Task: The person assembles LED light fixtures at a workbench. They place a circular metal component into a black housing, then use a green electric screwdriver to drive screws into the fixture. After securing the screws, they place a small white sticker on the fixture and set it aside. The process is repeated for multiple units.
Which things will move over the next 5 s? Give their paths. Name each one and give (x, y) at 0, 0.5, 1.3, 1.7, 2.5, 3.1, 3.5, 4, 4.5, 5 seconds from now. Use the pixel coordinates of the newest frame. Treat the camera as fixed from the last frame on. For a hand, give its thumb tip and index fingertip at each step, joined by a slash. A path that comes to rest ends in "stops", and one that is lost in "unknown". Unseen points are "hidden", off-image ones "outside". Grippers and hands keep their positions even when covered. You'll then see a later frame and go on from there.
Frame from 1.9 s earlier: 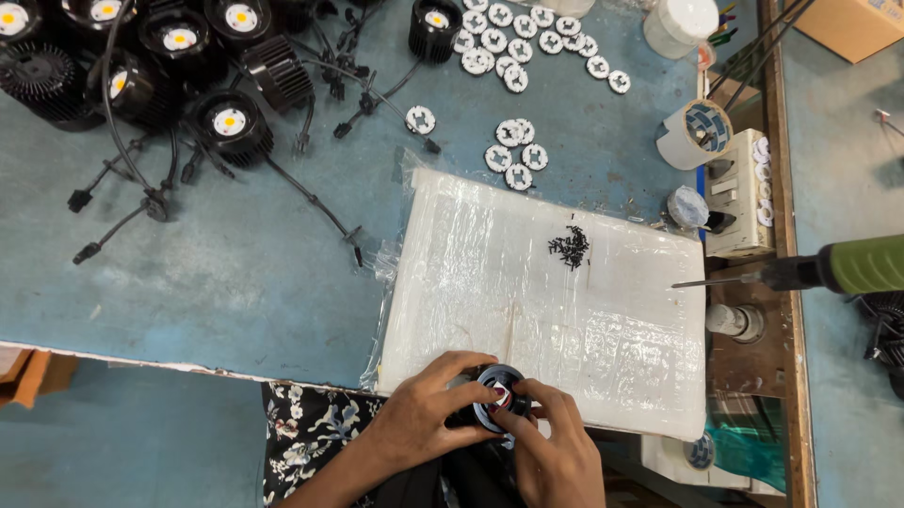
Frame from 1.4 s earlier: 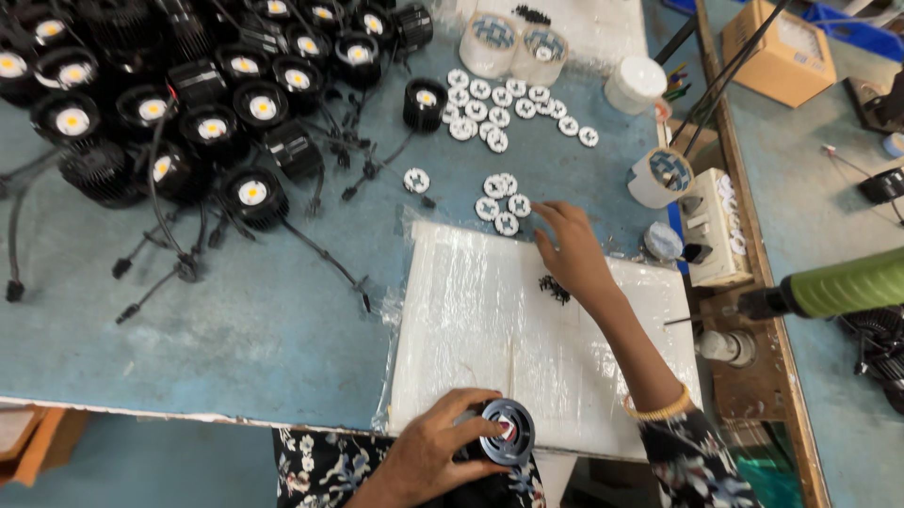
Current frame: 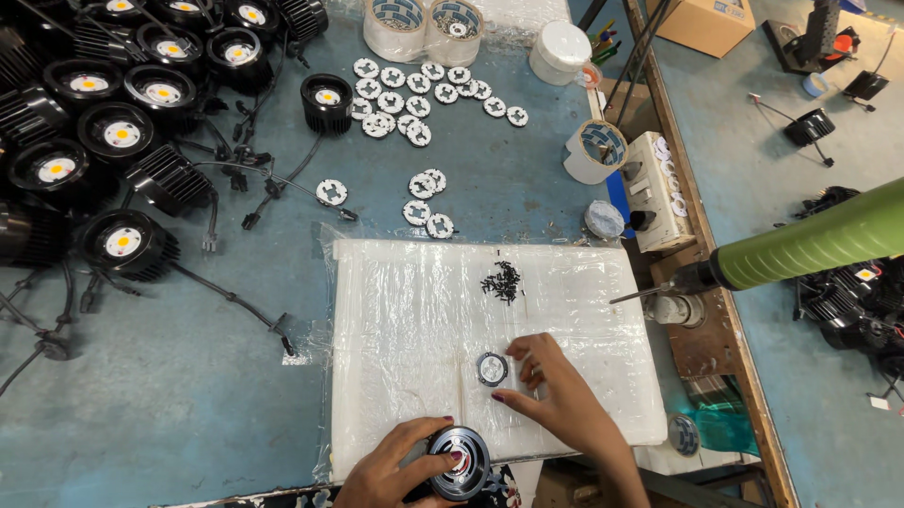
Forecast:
white round LED holder disc: (492, 368) (492, 368) (473, 462) (465, 462) (467, 448) (465, 447) (464, 450) stops
left hand: (456, 496)/(456, 462) (457, 501)/(452, 463) (463, 502)/(447, 435) (464, 502)/(448, 436) (468, 498)/(463, 451) (461, 501)/(461, 449) (456, 503)/(454, 444) (458, 507)/(453, 452) (458, 506)/(450, 457) (453, 504)/(448, 464)
right hand: (496, 396)/(507, 349) (486, 406)/(496, 352) (480, 495)/(488, 440) (475, 491)/(485, 438) (473, 474)/(493, 444) (474, 474)/(484, 429) (468, 475)/(483, 447) (472, 473)/(476, 447) (482, 478)/(477, 443) (491, 501)/(485, 468)

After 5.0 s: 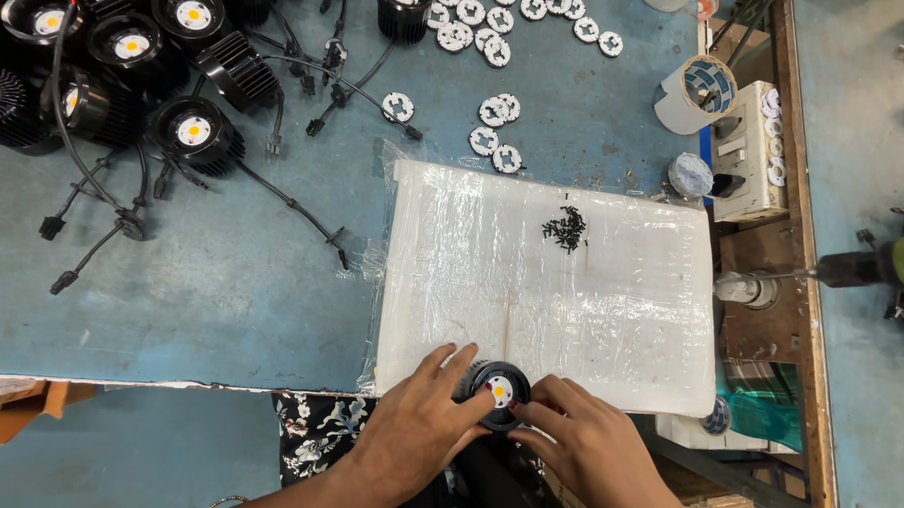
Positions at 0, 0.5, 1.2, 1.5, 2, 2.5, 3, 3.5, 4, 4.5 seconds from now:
black round LED housing with cable: (497, 395) (498, 393) (495, 391) (496, 391) (495, 398) (492, 402) (492, 398) (486, 392) (477, 376) (476, 367)
white round LED holder disc: (497, 391) (498, 390) (495, 387) (495, 387) (491, 394) (491, 398) (491, 397) (485, 391) (477, 379) (476, 370)
left hand: (482, 434)/(482, 398) (479, 433)/(491, 392) (475, 433)/(499, 389) (471, 433)/(496, 397) (471, 430)/(485, 402) (472, 433)/(487, 407) (467, 432)/(488, 403) (464, 424)/(483, 396) (460, 384)/(476, 382) (461, 378)/(472, 373)
right hand: (518, 439)/(516, 408) (514, 435)/(514, 403) (513, 437)/(511, 405) (502, 439)/(517, 369) (484, 438)/(485, 355) (494, 442)/(474, 363) (603, 261)/(599, 244) (597, 252)/(600, 248) (683, 293)/(677, 283) (727, 304)/(727, 297)

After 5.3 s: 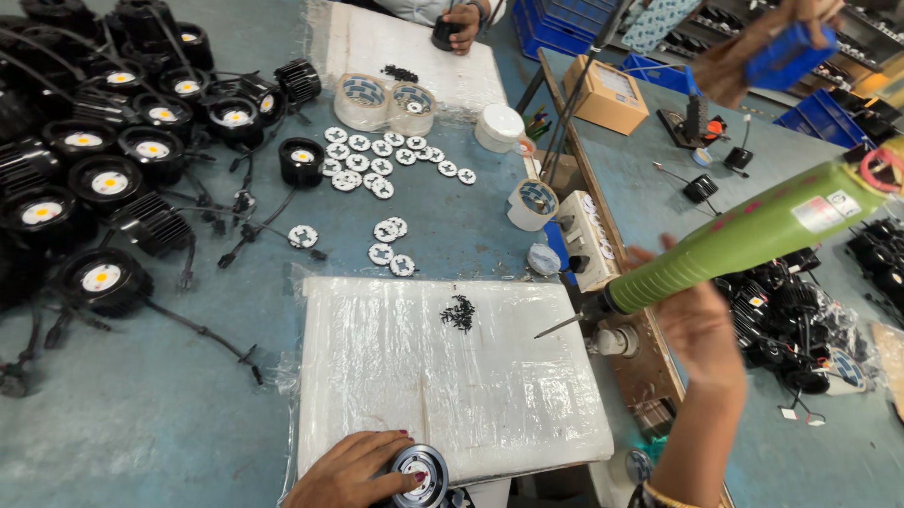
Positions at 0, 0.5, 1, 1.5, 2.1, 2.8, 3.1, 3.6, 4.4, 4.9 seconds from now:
black round LED housing with cable: (418, 476) (414, 477) (410, 476) (409, 474) (414, 475) (409, 457) (414, 409) (418, 417) stops
white round LED holder disc: (417, 478) (423, 476) (427, 474) (427, 474) (431, 474) (423, 453) (424, 403) stops
green electric screwdriver: (742, 237) (633, 345) (378, 415) (431, 413) (503, 413) (624, 390) (656, 343) (703, 369) (726, 353) (721, 341)
left hand: (398, 492)/(417, 476) outside/(430, 479) outside/(440, 480) outside/(440, 485) outside/(445, 481) (430, 497)/(435, 452) (427, 445)/(433, 402) (456, 318)/(443, 308) (443, 304)/(442, 299) (436, 309)/(432, 308)
right hand: (696, 271)/(662, 243) (783, 306)/(714, 302) (624, 405)/(612, 412) (628, 425)/(612, 429) (611, 440)/(590, 441) (749, 353)/(722, 343) (793, 328)/(689, 325) (765, 372)/(643, 357) (767, 356)/(633, 348) (791, 349)/(651, 340)

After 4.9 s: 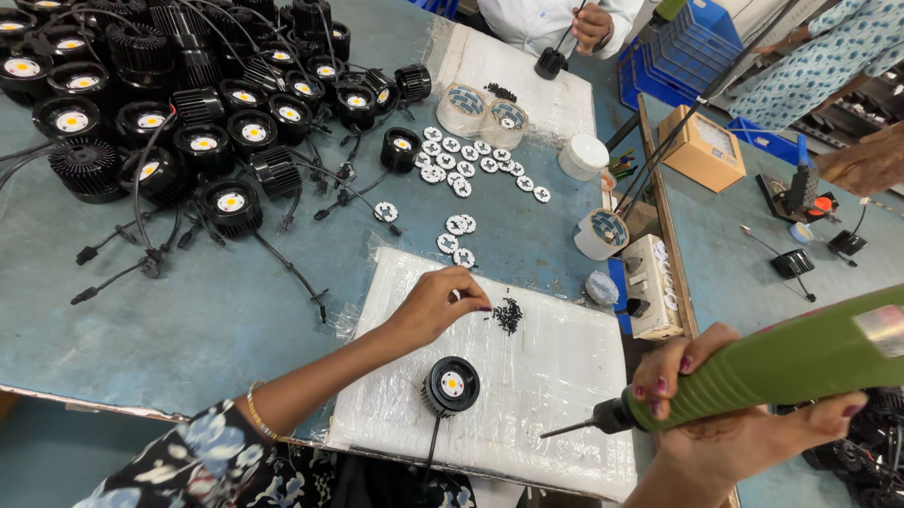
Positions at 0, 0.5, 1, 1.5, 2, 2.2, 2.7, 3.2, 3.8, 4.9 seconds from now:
green electric screwdriver: (774, 367) (759, 312) (744, 310) (731, 300) (678, 269) (667, 266) (637, 254) (624, 238) (576, 216) (555, 212)
left hand: (486, 307)/(482, 306) (490, 383)/(504, 348) (492, 388)/(515, 350) (472, 427)/(461, 364) (462, 431)/(459, 394) (461, 430)/(458, 393) (462, 431)/(460, 395) (461, 429)/(459, 394) stops
right hand: (864, 432)/(701, 384) (854, 388)/(694, 338) (824, 386)/(671, 335) (792, 372)/(648, 325) (727, 328)/(588, 297) (707, 324)/(578, 299) (695, 305)/(566, 267) (680, 292)/(544, 284) (616, 264)/(510, 282) (593, 259)/(495, 286)

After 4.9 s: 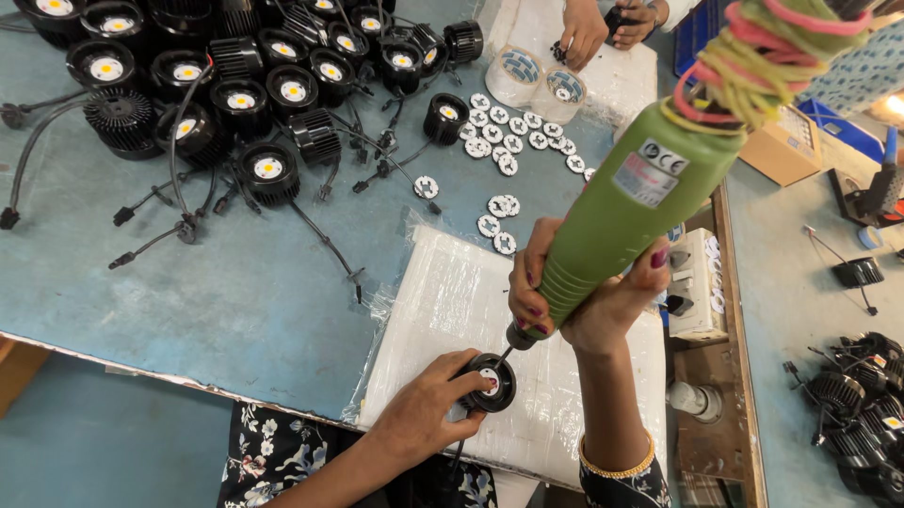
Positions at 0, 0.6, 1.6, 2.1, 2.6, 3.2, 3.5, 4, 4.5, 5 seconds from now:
green electric screwdriver: (629, 212) (659, 224) (669, 228) (695, 260) (630, 217) (736, 278) (747, 297) (710, 268) (707, 260) (670, 237)
right hand: (673, 274)/(545, 283) (713, 298)/(565, 284) (710, 291)/(570, 286) (727, 323)/(591, 299) (671, 260)/(550, 276) (776, 349)/(625, 291) (781, 361)/(646, 300) (756, 328)/(616, 291) (754, 329)/(615, 273) (709, 301)/(588, 269)

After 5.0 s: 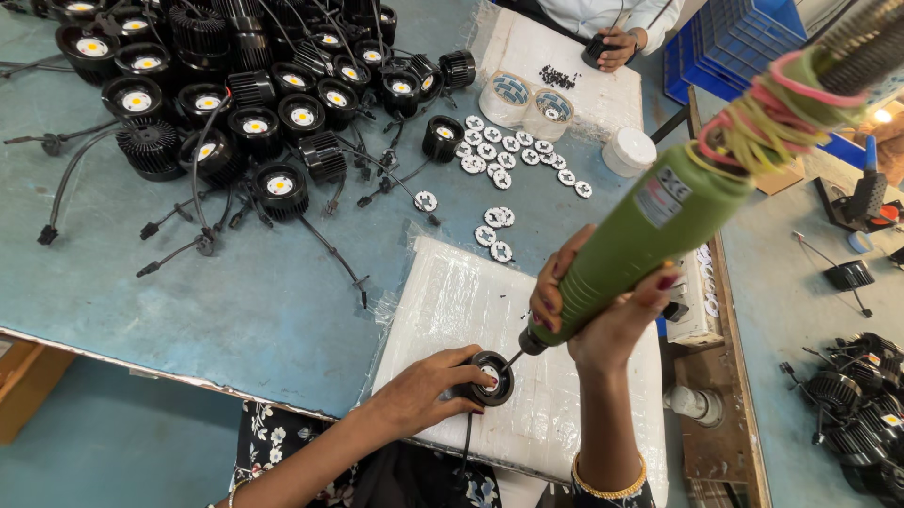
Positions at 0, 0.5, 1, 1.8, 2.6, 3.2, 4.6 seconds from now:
black round LED housing with cable: (486, 378) (486, 380) (487, 382) (487, 382) (487, 382) (483, 398) (486, 412)
white round LED holder disc: (487, 377) (488, 379) (484, 381) (484, 381) (484, 381) (481, 402) (487, 419)
green electric screwdriver: (647, 233) (747, 271) (776, 313) (779, 363) (763, 360) (745, 403) (664, 391)
left hand: (477, 416)/(485, 382) (478, 417)/(486, 385) (498, 379)/(490, 371) (479, 382)/(466, 356) (496, 429)/(491, 354) (480, 440)/(482, 400) (473, 460)/(489, 421)
right hand: (682, 287)/(576, 268) (843, 329)/(662, 306) (872, 395)/(699, 334) outside/(742, 364) (891, 436)/(736, 342) (813, 415)/(754, 375) (671, 405)/(700, 401)

